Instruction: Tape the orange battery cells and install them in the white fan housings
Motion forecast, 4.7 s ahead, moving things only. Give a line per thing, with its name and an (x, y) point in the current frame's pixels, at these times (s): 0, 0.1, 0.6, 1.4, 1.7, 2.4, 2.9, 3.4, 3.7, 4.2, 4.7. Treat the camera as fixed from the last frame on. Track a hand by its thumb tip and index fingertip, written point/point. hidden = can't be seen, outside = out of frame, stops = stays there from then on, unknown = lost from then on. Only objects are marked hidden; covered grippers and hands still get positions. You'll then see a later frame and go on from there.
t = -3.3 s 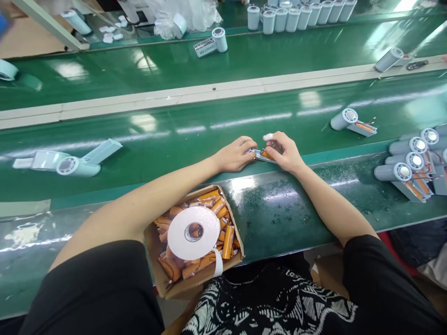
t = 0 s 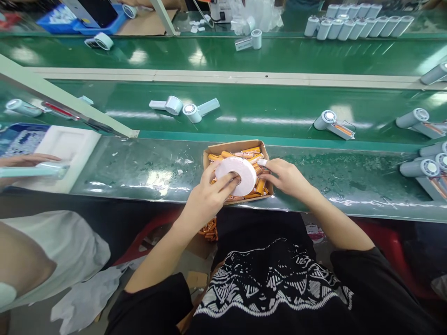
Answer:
white tape roll: (235, 177) (234, 177) (241, 179) (264, 170) (247, 158) (239, 160) stops
white fan housing: (198, 111) (198, 111) (198, 111) (198, 111) (198, 111) (238, 120) (244, 119) (248, 118) (248, 116) (256, 119) (255, 114)
orange battery cell: (265, 170) (265, 171) (274, 164) (304, 162) (388, 117) (345, 121) (261, 99) (255, 114) hidden hidden hidden
left hand: (223, 187)/(240, 180) (222, 186)/(239, 180) (228, 189)/(247, 184) (267, 186)/(273, 170) (245, 179)/(255, 163) (232, 125)/(235, 126) (242, 116)/(242, 119) (249, 113)/(249, 114) (248, 114)/(251, 114) (255, 112)/(257, 112) (253, 131)/(255, 123)
right hand: (260, 175)/(256, 167) (264, 176)/(258, 168) (264, 174)/(266, 158) (291, 160)/(303, 146) (372, 123)/(397, 111) (337, 132)/(355, 116) (257, 112)/(258, 104) (256, 125)/(254, 123) (248, 127)/(253, 125) (260, 123)/(261, 121) (260, 123)/(261, 123)

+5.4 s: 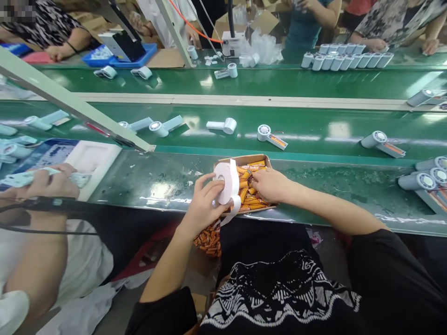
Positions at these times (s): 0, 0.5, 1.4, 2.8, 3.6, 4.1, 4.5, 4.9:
white tape roll: (226, 182) (229, 185) (237, 187) (256, 180) (260, 178) (239, 177) stops
white fan housing: (223, 126) (223, 126) (223, 126) (223, 126) (223, 126) (223, 126) (264, 123) (289, 127)
orange battery cell: hidden (260, 177) (280, 167) (295, 170) (300, 175) (353, 169) (348, 187) (350, 186)
left hand: (227, 197)/(226, 191) (232, 199)/(229, 193) (231, 198)/(242, 192) (254, 193)/(263, 180) (275, 189)/(267, 175) (252, 166)/(248, 158) (275, 130)/(263, 123) (274, 144)/(278, 131)
right hand: (257, 191)/(255, 185) (258, 173)/(255, 170) (269, 172)/(267, 166) (288, 168)/(295, 162) (289, 171)/(302, 165) (342, 172)/(356, 168) (338, 190)/(347, 189) (339, 192)/(346, 188)

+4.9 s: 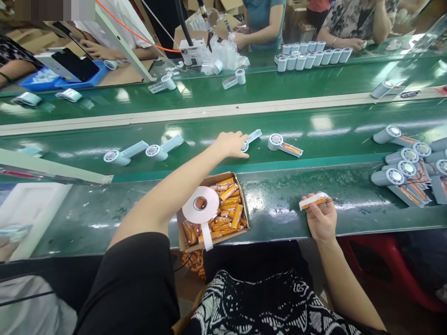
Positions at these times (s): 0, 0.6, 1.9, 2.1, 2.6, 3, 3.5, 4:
white tape roll: (200, 204) (200, 204) (200, 204) (200, 202) (174, 218) (181, 215) (188, 212) (203, 211)
white fan housing: (249, 140) (253, 143) (254, 144) (248, 156) stops
orange battery cell: (314, 202) (286, 152) (264, 147) (261, 158) stops
orange battery cell: hidden hidden hidden hidden hidden hidden (233, 182) (238, 217)
left hand: (244, 156)/(246, 140) (247, 146)/(249, 147) (224, 181)/(225, 178) (197, 216)/(207, 204) (169, 232)/(177, 227) unknown
right hand: (311, 202)/(319, 195) (282, 159)/(291, 140) (268, 149)/(266, 147) (256, 171)/(256, 169) (186, 283)/(210, 277) (217, 224)/(217, 218) (235, 180)/(238, 164) (237, 202)/(237, 188)

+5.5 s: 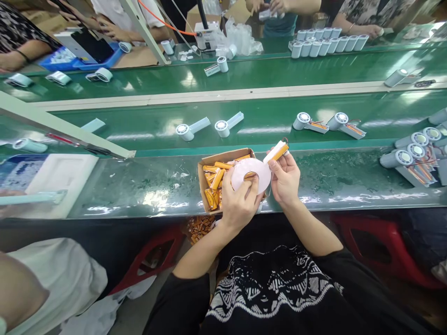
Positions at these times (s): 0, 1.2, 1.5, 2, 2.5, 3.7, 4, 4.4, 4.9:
white tape roll: (251, 176) (227, 177) (227, 177) (227, 177) (227, 177) (192, 161) (177, 170) (199, 173) (225, 169)
white fan housing: (227, 125) (242, 123) (246, 126) (252, 129) (254, 125) (262, 128) stops
orange battery cell: (278, 153) (300, 130) (259, 119) (258, 128) hidden (273, 131) stops
orange battery cell: hidden hidden hidden hidden hidden hidden hidden (232, 168) (257, 160)
left hand: (260, 189)/(261, 177) (243, 131)/(237, 130) (242, 127)/(244, 129) (249, 124)/(249, 126) (255, 123)/(254, 119) (200, 179)/(200, 168) (194, 183)/(185, 167) (203, 188)/(204, 176) (217, 183)/(231, 173)
right hand: (268, 162)/(275, 147) (294, 133)/(302, 122) (257, 122)/(255, 117) (257, 130)/(255, 127) (253, 138)/(255, 133) (238, 235)/(247, 234) (232, 188)/(230, 185) (236, 168)/(231, 164) (256, 152)/(252, 138)

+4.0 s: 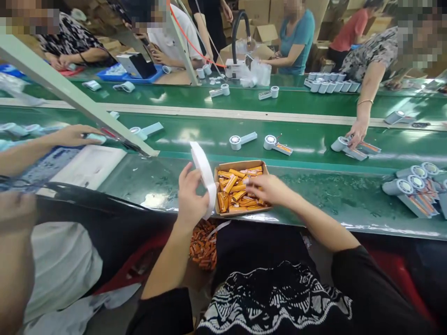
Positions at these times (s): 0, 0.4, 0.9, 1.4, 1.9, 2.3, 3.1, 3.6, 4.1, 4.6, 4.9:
white tape roll: (203, 170) (220, 176) (242, 176) (248, 178) (261, 182) (247, 189) (241, 186) stops
white fan housing: (241, 141) (241, 141) (241, 141) (241, 141) (241, 141) (241, 141) (269, 143) (267, 145) (272, 146) (277, 145) (277, 145)
orange battery cell: hidden (244, 176) (273, 169) (273, 167) (298, 172) (350, 145) (327, 165) (278, 137) (278, 145) hidden hidden
left hand: (212, 184)/(209, 169) (219, 190)/(223, 179) (232, 187)/(246, 179) (242, 190)/(254, 181) (264, 191)/(266, 181) (248, 199)/(253, 190) (264, 154)/(263, 149) (262, 147)/(263, 148) (267, 147)/(267, 147) (275, 143)/(274, 145) (249, 176)/(250, 172)
right hand: (244, 194)/(242, 191) (249, 177)/(245, 173) (273, 163)/(269, 152) (267, 175)/(264, 156) (291, 175)/(296, 172) (347, 145)/(356, 140) (323, 167)/(327, 160) (274, 143)/(276, 141) (275, 151)/(276, 150) (274, 157)/(274, 154) unknown

